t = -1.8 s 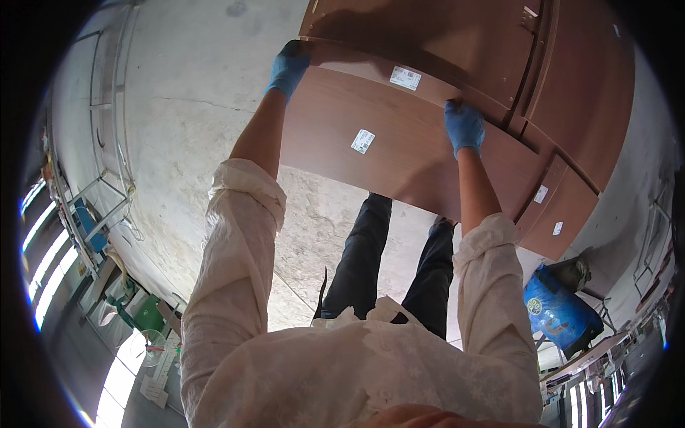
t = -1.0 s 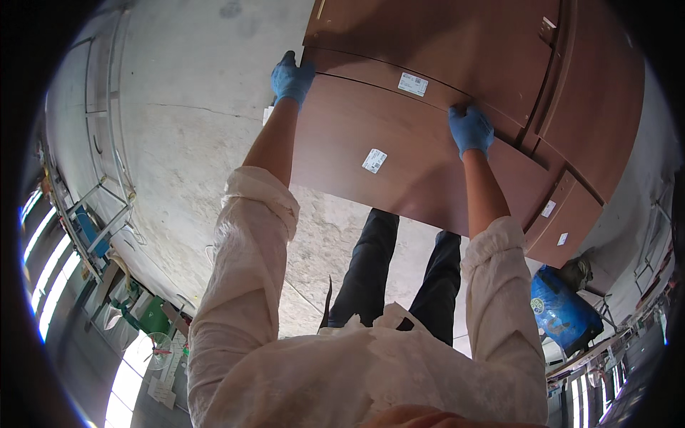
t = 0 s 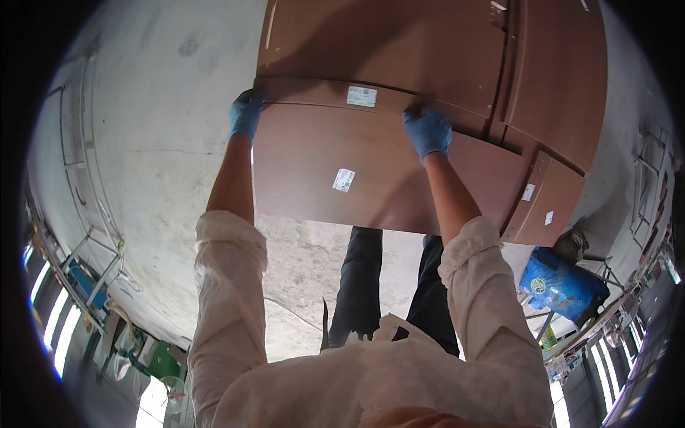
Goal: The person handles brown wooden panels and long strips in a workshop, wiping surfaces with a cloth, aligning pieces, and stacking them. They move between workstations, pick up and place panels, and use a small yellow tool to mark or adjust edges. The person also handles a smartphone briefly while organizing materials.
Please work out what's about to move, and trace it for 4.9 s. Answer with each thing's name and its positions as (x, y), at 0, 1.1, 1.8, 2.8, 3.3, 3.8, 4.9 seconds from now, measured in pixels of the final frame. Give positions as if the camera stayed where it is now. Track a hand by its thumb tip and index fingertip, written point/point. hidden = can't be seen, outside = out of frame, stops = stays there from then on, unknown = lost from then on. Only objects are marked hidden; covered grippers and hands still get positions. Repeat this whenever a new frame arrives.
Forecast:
short brown strip with white label: (337, 93) (430, 325) (508, 366) (525, 380) (523, 385) (521, 380) (525, 377)
left hand: (262, 91)/(262, 90) (329, 322)/(334, 300) (521, 357)/(524, 351) (557, 366)/(556, 361) (540, 373)/(537, 371) (529, 381)/(527, 379) (516, 394)/(521, 392)
right hand: (409, 108)/(419, 118) (482, 314)/(476, 311) (495, 373)/(495, 365) (498, 394)/(500, 386) (504, 390)/(508, 386) (509, 382)/(512, 378) (508, 407)/(510, 402)

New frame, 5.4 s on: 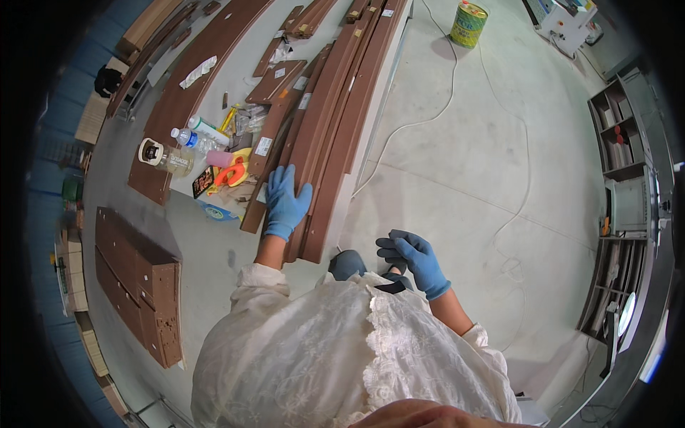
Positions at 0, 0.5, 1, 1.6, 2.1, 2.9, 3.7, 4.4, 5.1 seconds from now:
small yellow sticker: hidden (354, 13) (354, 13) (352, 17) hidden hidden hidden (367, 19) (384, 26)
left hand: (306, 186)/(290, 166) (312, 124)/(297, 113) (363, 44)/(351, 32) (354, 22)/(344, 21) (355, 25)/(345, 24) (359, 26)/(344, 24) (365, 14)/(348, 12) outside (363, 13)/(347, 5)
right hand: (396, 239)/(386, 232) (417, 150)/(407, 151) (451, 97)/(445, 103) (458, 59)/(454, 67) (447, 60)/(444, 67) outside outside outside outside

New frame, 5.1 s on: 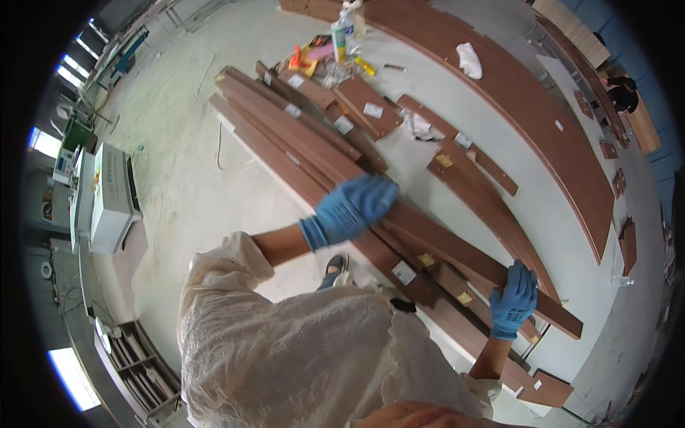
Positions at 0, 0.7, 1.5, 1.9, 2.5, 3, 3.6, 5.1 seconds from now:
long brown wooden strip: (433, 235) (301, 203) (267, 254) (268, 257) (268, 252) (260, 254) (263, 249) (286, 248)
long brown wooden strip: (291, 128) (291, 128) (291, 128) (291, 128) (291, 128) (287, 126) (294, 115) (311, 152)
small yellow sticker: (279, 187) (190, 159) (150, 215) (155, 221) (162, 205) (160, 219) (163, 202) (181, 161)
left hand: (371, 209)/(389, 188) (256, 174)/(282, 163) (198, 221)/(214, 214) (199, 227)/(214, 221) (209, 218)/(225, 213) (210, 227)/(224, 222) (215, 217)/(228, 213) (224, 189)/(243, 188)
right hand: (504, 286)/(512, 266) (333, 222)/(324, 193) (395, 242)/(410, 243) (430, 227)/(432, 226) (384, 215)/(401, 191) (349, 187)/(357, 160) (361, 168)/(371, 140) (451, 263)/(462, 245)

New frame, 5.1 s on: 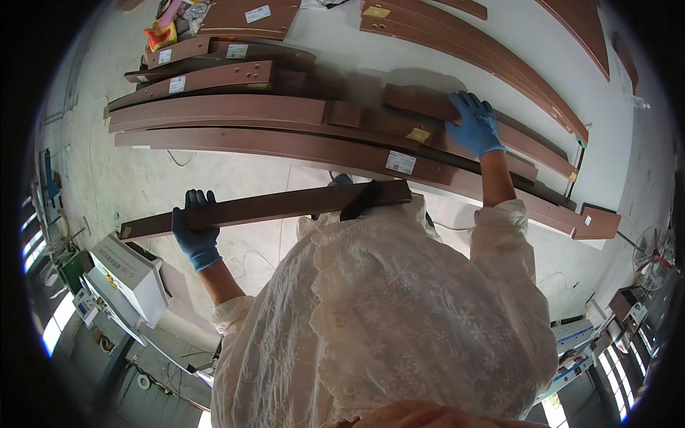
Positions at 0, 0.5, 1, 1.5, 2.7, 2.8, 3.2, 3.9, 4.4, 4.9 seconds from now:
long brown wooden strip: (268, 207) (283, 207) (298, 214) (265, 218) (146, 280) (137, 281) (115, 292) (75, 205) (64, 169) (56, 160)
long brown wooden strip: (495, 126) (499, 109) (503, 110) (494, 131) hidden hidden hidden hidden hidden hidden
small yellow sticker: (126, 231) (129, 236) (145, 256) (144, 289) (131, 346) (130, 347) (99, 347) (58, 179) (62, 134) (57, 123)
left hand: (175, 210)/(190, 191) (184, 212)/(198, 192) (198, 226)/(212, 203) (178, 239)/(188, 210) (147, 320)/(143, 303) (136, 318)/(132, 302) (106, 310)/(105, 302) (69, 211)/(76, 202) (56, 170)/(64, 164) (49, 164)/(55, 156)
right hand: (448, 120)/(451, 95) (453, 98)/(460, 74) (449, 101)/(456, 74) (376, 179)/(370, 139) (160, 206)/(146, 196) (150, 199)/(136, 193) (112, 216)/(106, 215) (67, 164)/(65, 164) (62, 134)/(63, 130) (56, 123)/(57, 120)

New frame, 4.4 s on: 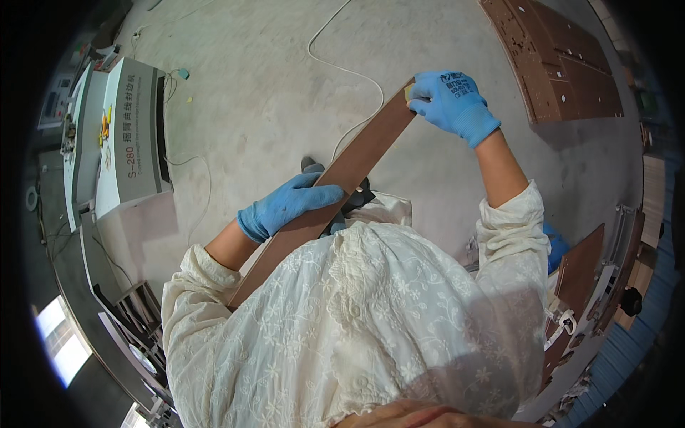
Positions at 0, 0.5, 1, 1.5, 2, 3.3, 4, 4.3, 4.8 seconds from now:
long brown wooden strip: (332, 184) (317, 44) outside outside outside outside outside stops
small yellow sticker: (410, 93) (411, 6) outside outside outside hidden outside outside outside
left hand: (340, 188)/(348, 184) (312, 24)/(333, 41) outside outside outside outside outside outside outside
right hand: (413, 99)/(420, 99) (416, 4)/(419, 5) outside outside outside outside outside outside outside

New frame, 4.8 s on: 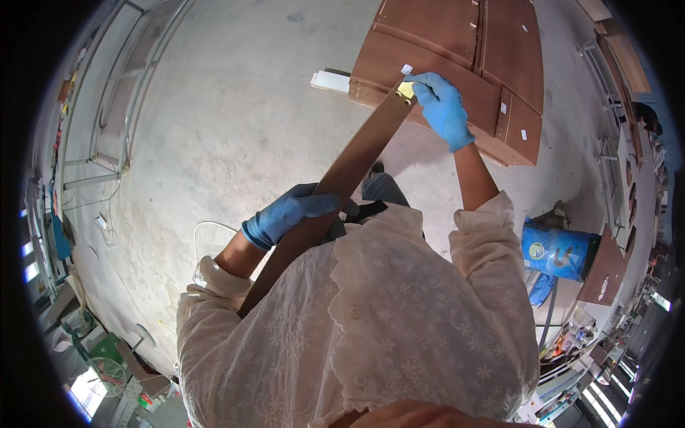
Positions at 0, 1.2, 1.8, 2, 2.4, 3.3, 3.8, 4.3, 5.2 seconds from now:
long brown wooden strip: (331, 195) (393, 26) (436, 58) (436, 60) (441, 58) (432, 51) (429, 55) (428, 53) (411, 48)
small yellow sticker: (406, 91) (416, 87) (419, 123) (419, 126) (422, 121) (405, 105) (392, 94) (384, 92) hidden
left hand: (338, 199)/(351, 204) (424, 33)/(431, 19) (459, 69)/(464, 58) (460, 72)/(464, 61) (439, 63)/(439, 48) (391, 37)/(378, 27) (368, 36)/(368, 40) (370, 33)/(367, 40) (342, 101)/(335, 99)
right hand: (417, 83)/(411, 80) (419, 88)/(415, 87) (421, 124)/(418, 124) (422, 127)/(419, 128) (424, 123)/(422, 123) (409, 104)/(404, 106) (395, 93)/(391, 95) (388, 91)/(384, 93) (335, 62)/(335, 64)

